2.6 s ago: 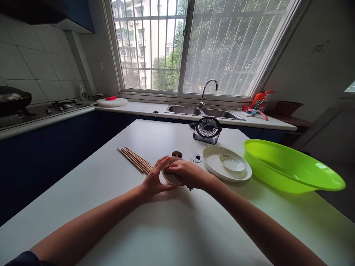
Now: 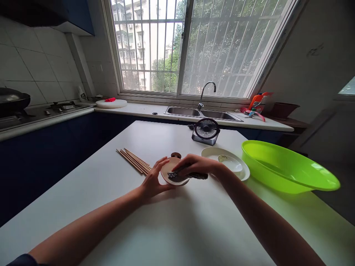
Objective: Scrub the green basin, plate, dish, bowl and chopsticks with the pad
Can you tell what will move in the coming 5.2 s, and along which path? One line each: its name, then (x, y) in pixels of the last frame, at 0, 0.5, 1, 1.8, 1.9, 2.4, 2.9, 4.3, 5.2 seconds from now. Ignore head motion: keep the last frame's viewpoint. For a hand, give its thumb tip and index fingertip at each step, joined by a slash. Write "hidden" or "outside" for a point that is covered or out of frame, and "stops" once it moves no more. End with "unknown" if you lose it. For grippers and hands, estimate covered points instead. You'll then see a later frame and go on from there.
white ribbed bowl: (174, 171) (172, 167) (170, 164) (174, 165) (175, 164) (174, 160) (174, 161) (177, 167) (174, 164)
dark scouring pad: (184, 176) (203, 170) (196, 178) (207, 195) (207, 195) (207, 195) (207, 195) (207, 195) (199, 182)
left hand: (175, 186)/(171, 160) (174, 178)/(164, 176) (168, 161)/(161, 169) (165, 152)/(167, 162) (166, 153)/(166, 158) (175, 172)/(165, 146) (176, 171)/(166, 152) (178, 176)/(171, 152) (172, 170)/(165, 154)
right hand: (180, 176)/(172, 173) (199, 168)/(191, 163) (193, 185)/(187, 177) (176, 176)/(179, 153) (177, 173)/(182, 151) (181, 167)/(184, 153) (181, 170)/(182, 157) (181, 178)/(181, 155) (196, 181)/(188, 172)

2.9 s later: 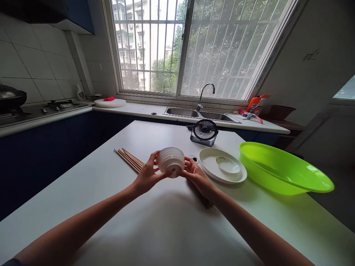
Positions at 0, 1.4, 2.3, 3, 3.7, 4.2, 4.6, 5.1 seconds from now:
dark scouring pad: (201, 195) (201, 195) (196, 183) (191, 170) (184, 172) (185, 171) (190, 172) (184, 170)
left hand: (173, 171)/(164, 153) (175, 177)/(168, 153) (169, 170)/(162, 154) (170, 172)/(162, 158) (169, 169)/(161, 160) stops
right hand: (178, 170)/(179, 158) (177, 179)/(178, 156) (192, 182)/(185, 173) (187, 166)/(181, 151) (186, 173)/(178, 161) (185, 172)/(179, 161) (188, 167)/(184, 155) (183, 173)/(183, 160)

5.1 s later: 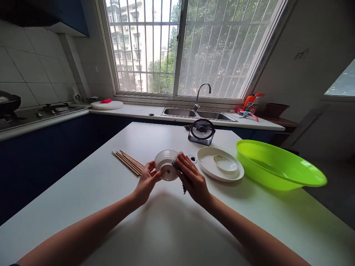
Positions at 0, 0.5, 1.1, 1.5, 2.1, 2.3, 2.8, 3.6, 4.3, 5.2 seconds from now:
white ribbed bowl: (168, 165) (168, 165) (175, 168) (172, 172) (173, 173) (169, 170) (171, 170) (170, 166) (169, 164) (167, 163)
dark scouring pad: (180, 171) (183, 166) (185, 165) (179, 169) (182, 165) (176, 170) (185, 169) (185, 169) (186, 171) (184, 172)
left hand: (164, 168)/(161, 163) (166, 171)/(162, 167) (174, 181)/(168, 157) (173, 181)/(169, 159) (174, 178)/(169, 162) (170, 173)/(165, 161) (170, 171)/(165, 161) (167, 167)/(162, 159) (166, 166)/(160, 158) (163, 164)/(159, 160)
right hand: (180, 173)/(179, 160) (179, 171)/(178, 158) (182, 175)/(180, 163) (180, 177)/(174, 168) (184, 171)/(177, 162) (181, 176)/(173, 169) (184, 170)/(179, 161) (183, 169)/(180, 160) stops

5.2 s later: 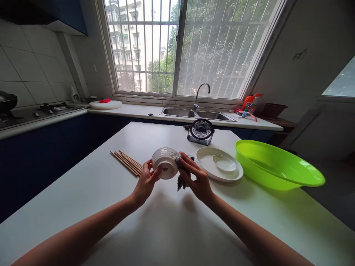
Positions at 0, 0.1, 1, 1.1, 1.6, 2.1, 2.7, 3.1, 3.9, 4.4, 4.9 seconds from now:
white ribbed bowl: (165, 163) (164, 162) (168, 164) (169, 165) (169, 166) (170, 170) (168, 173) (169, 174) (169, 169) (167, 166) (169, 166)
left hand: (161, 164)/(157, 160) (160, 163)/(157, 160) (165, 168)/(162, 164) (166, 169)/(163, 165) (166, 170)/(163, 167) (169, 178)/(165, 155) (167, 180)/(167, 158) (170, 180)/(166, 159) (168, 175)/(163, 158) (167, 171)/(159, 157) (168, 172)/(159, 156)
right hand: (182, 171)/(180, 159) (180, 175)/(176, 163) (179, 174)/(183, 157) (179, 175)/(182, 158) (179, 172)/(181, 158) (179, 177)/(178, 166) (180, 178)/(173, 169) (183, 174)/(177, 164) (185, 169)/(181, 159) (182, 176)/(175, 167) (186, 168)/(183, 158)

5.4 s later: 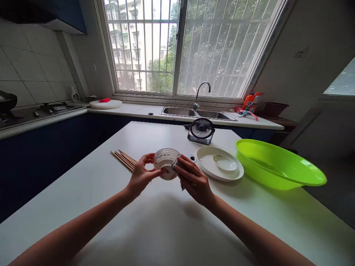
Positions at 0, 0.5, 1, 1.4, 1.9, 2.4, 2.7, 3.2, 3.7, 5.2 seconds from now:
white ribbed bowl: (167, 164) (169, 163) (167, 160) (167, 160) (168, 162) (170, 163) (171, 164) (172, 165) (171, 170) (172, 170)
dark scouring pad: (179, 169) (188, 172) (180, 171) (185, 172) (184, 173) (188, 171) (187, 171) (189, 171) (182, 170) (188, 170)
left hand: (166, 168)/(157, 156) (167, 170)/(159, 157) (164, 166)/(156, 155) (165, 166)/(156, 157) (165, 166)/(158, 162) (167, 167)/(162, 165) (168, 170)/(164, 168) (170, 173)/(165, 169) (171, 178)/(167, 154) (171, 174)/(165, 156)
right hand: (182, 175)/(176, 166) (186, 167)/(184, 156) (182, 174)/(178, 166) (186, 167)/(184, 156) (182, 172)/(181, 160) (182, 170)/(184, 155) (180, 174)/(180, 162) (182, 171)/(183, 157) (178, 178)/(174, 168) (187, 169)/(183, 160)

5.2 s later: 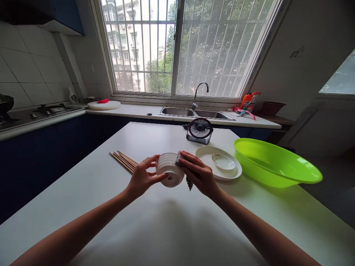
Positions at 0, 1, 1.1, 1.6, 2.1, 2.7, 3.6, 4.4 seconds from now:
white ribbed bowl: (170, 170) (169, 166) (168, 166) (167, 163) stops
dark scouring pad: (185, 169) (185, 170) (183, 170) (184, 170) (177, 170) (184, 172) stops
left hand: (168, 174)/(162, 156) (166, 171)/(160, 156) (166, 170)/(160, 156) (164, 170)/(157, 154) (161, 166)/(154, 154) (160, 165)/(155, 156) (161, 165)/(158, 162) (161, 166)/(161, 166)
right hand: (185, 169)/(180, 160) (184, 167)/(181, 158) (183, 169)/(179, 160) (184, 169)/(180, 160) (181, 175)/(175, 167) (185, 166)/(183, 156) (184, 166)/(182, 156) (182, 168)/(179, 158)

